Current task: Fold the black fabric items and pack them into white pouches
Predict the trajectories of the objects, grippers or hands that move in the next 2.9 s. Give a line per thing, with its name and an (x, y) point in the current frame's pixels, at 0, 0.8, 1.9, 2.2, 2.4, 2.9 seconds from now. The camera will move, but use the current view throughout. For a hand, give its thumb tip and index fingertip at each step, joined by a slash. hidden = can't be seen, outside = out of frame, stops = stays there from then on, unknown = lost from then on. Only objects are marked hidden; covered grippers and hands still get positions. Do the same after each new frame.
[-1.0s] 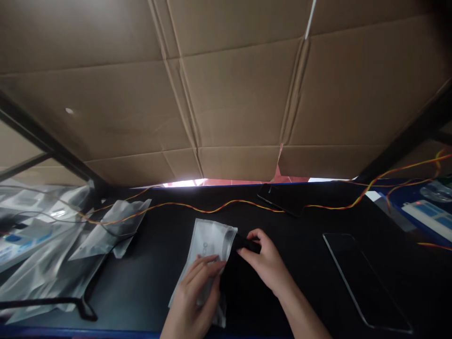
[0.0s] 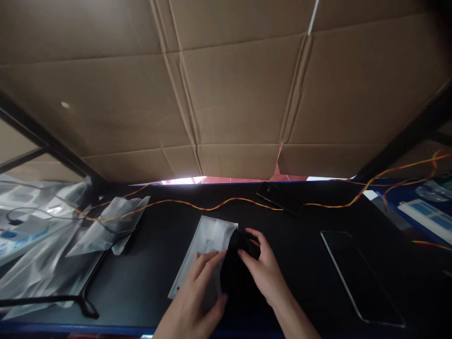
translucent white zip pouch: (205, 260) (201, 261) (194, 270) (194, 269) (195, 269) (200, 276)
black fabric garment: (237, 268) (234, 269) (222, 275) (215, 274) hidden hidden
left hand: (218, 291)/(227, 254) (213, 285)/(223, 255) (215, 282)/(217, 245) (218, 303)/(222, 248) (220, 310)/(222, 251) (225, 315)/(230, 252)
right hand: (239, 249)/(244, 230) (237, 263)/(244, 224) (211, 308)/(206, 280) (202, 320)/(196, 296) (196, 303)/(188, 265) (183, 298)/(185, 276)

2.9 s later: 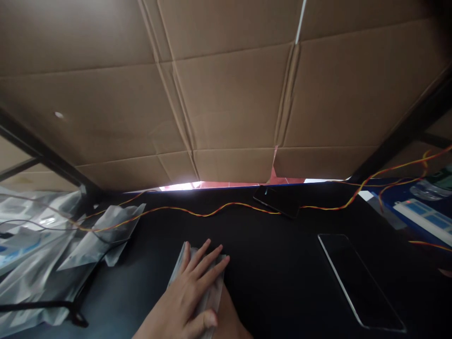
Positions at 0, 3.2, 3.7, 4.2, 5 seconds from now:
translucent white zip pouch: (196, 287) (212, 255) (179, 257) (136, 260) (136, 260)
left hand: (222, 327)/(227, 260) (217, 274)/(222, 242) unknown
right hand: (179, 311)/(182, 287) (266, 273)/(254, 255) (266, 272)/(254, 257) (264, 272)/(253, 254) (254, 274)/(251, 246)

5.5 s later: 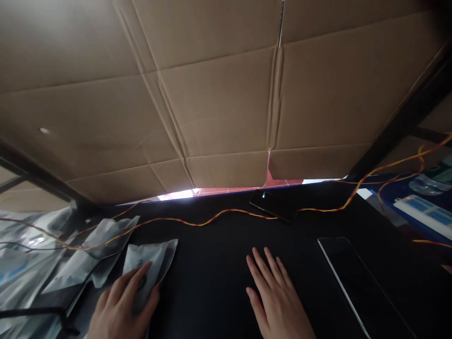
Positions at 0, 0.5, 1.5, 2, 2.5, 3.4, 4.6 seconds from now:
translucent white zip pouch: (143, 282) (170, 287) (227, 296) (225, 295) (226, 297) (142, 284) (132, 286)
black fabric garment: hidden hidden hidden hidden hidden (254, 282) (245, 293)
right hand: (250, 287)/(247, 257) (253, 286)/(248, 256) (244, 249)/(244, 259) (251, 298)/(257, 313) (269, 307)/(257, 306) (277, 278)/(279, 265) (279, 285)/(284, 255)

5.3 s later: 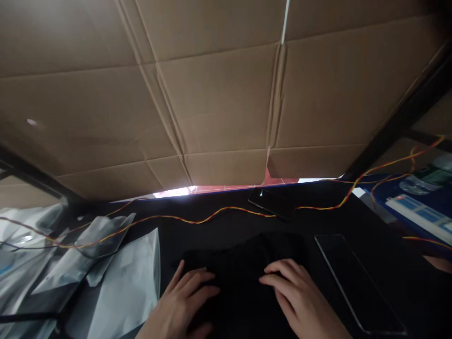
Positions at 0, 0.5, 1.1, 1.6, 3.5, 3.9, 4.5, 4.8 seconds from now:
black fabric garment: (242, 284) (236, 287) (234, 280) (238, 283) (245, 307) (234, 300) (243, 300) (243, 294)
left hand: (207, 313)/(223, 289) (191, 280)/(206, 268) (208, 260)/(218, 243) (216, 283)/(218, 249) outside/(205, 333) (169, 326)/(196, 302) (211, 301)/(230, 275) (257, 320)/(273, 300)
right hand: (282, 287)/(260, 286) (279, 273)/(267, 262) (260, 259)/(249, 243) (259, 268)/(259, 236) unknown

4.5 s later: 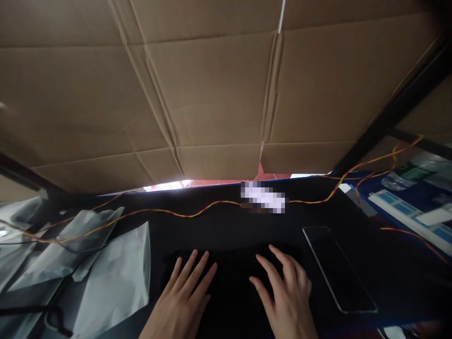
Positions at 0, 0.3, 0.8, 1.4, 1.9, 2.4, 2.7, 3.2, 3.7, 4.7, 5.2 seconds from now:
translucent white zip pouch: (117, 280) (117, 280) (117, 280) (117, 280) (117, 280) (117, 280) (117, 280) (117, 280) (117, 280) (151, 277) (190, 282)
black fabric garment: (233, 290) (233, 282) (252, 275) (224, 280) (238, 276) (233, 277) (228, 277) (218, 279) (236, 270) (238, 275) (238, 275)
left hand: (202, 293)/(221, 267) (247, 308)/(262, 289) (228, 297)/(243, 274) (201, 295)/(215, 267) (201, 295)/(214, 265) (199, 298)/(209, 265) (203, 299)/(212, 265) (199, 299)/(208, 272) (239, 296)/(233, 253) (170, 283)/(170, 292) unknown
right hand: (260, 275)/(259, 258) (292, 273)/(300, 252) (308, 258)/(315, 257) (247, 281)/(236, 258) (271, 261)/(280, 249) (279, 252)/(284, 249) (265, 250)/(265, 244) (236, 274)/(224, 260) (262, 270)/(247, 246) (260, 284)/(243, 277) (210, 309)/(208, 309)

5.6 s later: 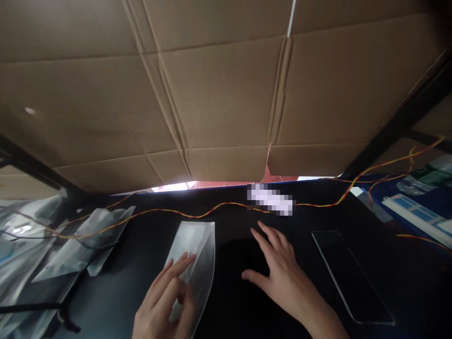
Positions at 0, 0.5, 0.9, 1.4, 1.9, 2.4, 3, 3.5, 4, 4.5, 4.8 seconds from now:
translucent white zip pouch: (189, 275) (195, 268) (197, 279) (203, 286) (202, 285) (202, 285) (210, 283) (210, 280) (208, 281) (209, 281) (203, 282)
black fabric garment: (245, 282) (234, 290) (233, 293) (237, 292) (234, 292) (232, 291) hidden hidden hidden hidden hidden
left hand: (186, 288)/(188, 301) (198, 289)/(205, 297) (209, 302)/(214, 318) (214, 309)/(220, 318) (212, 303)/(221, 307) (218, 309)/(224, 317) (223, 337)/(222, 266) outside/(220, 268) (198, 305)/(210, 263) outside/(217, 263) (192, 296)/(205, 259)
right hand: (248, 265)/(248, 237) (249, 308)/(238, 269) (229, 287)/(231, 262) (232, 257)/(240, 246) (239, 276)/(240, 241) (221, 313)/(206, 305) (203, 316)/(191, 287) (216, 323)/(201, 299) (209, 321)/(191, 308) (198, 321)/(190, 289) (196, 322)/(185, 298)

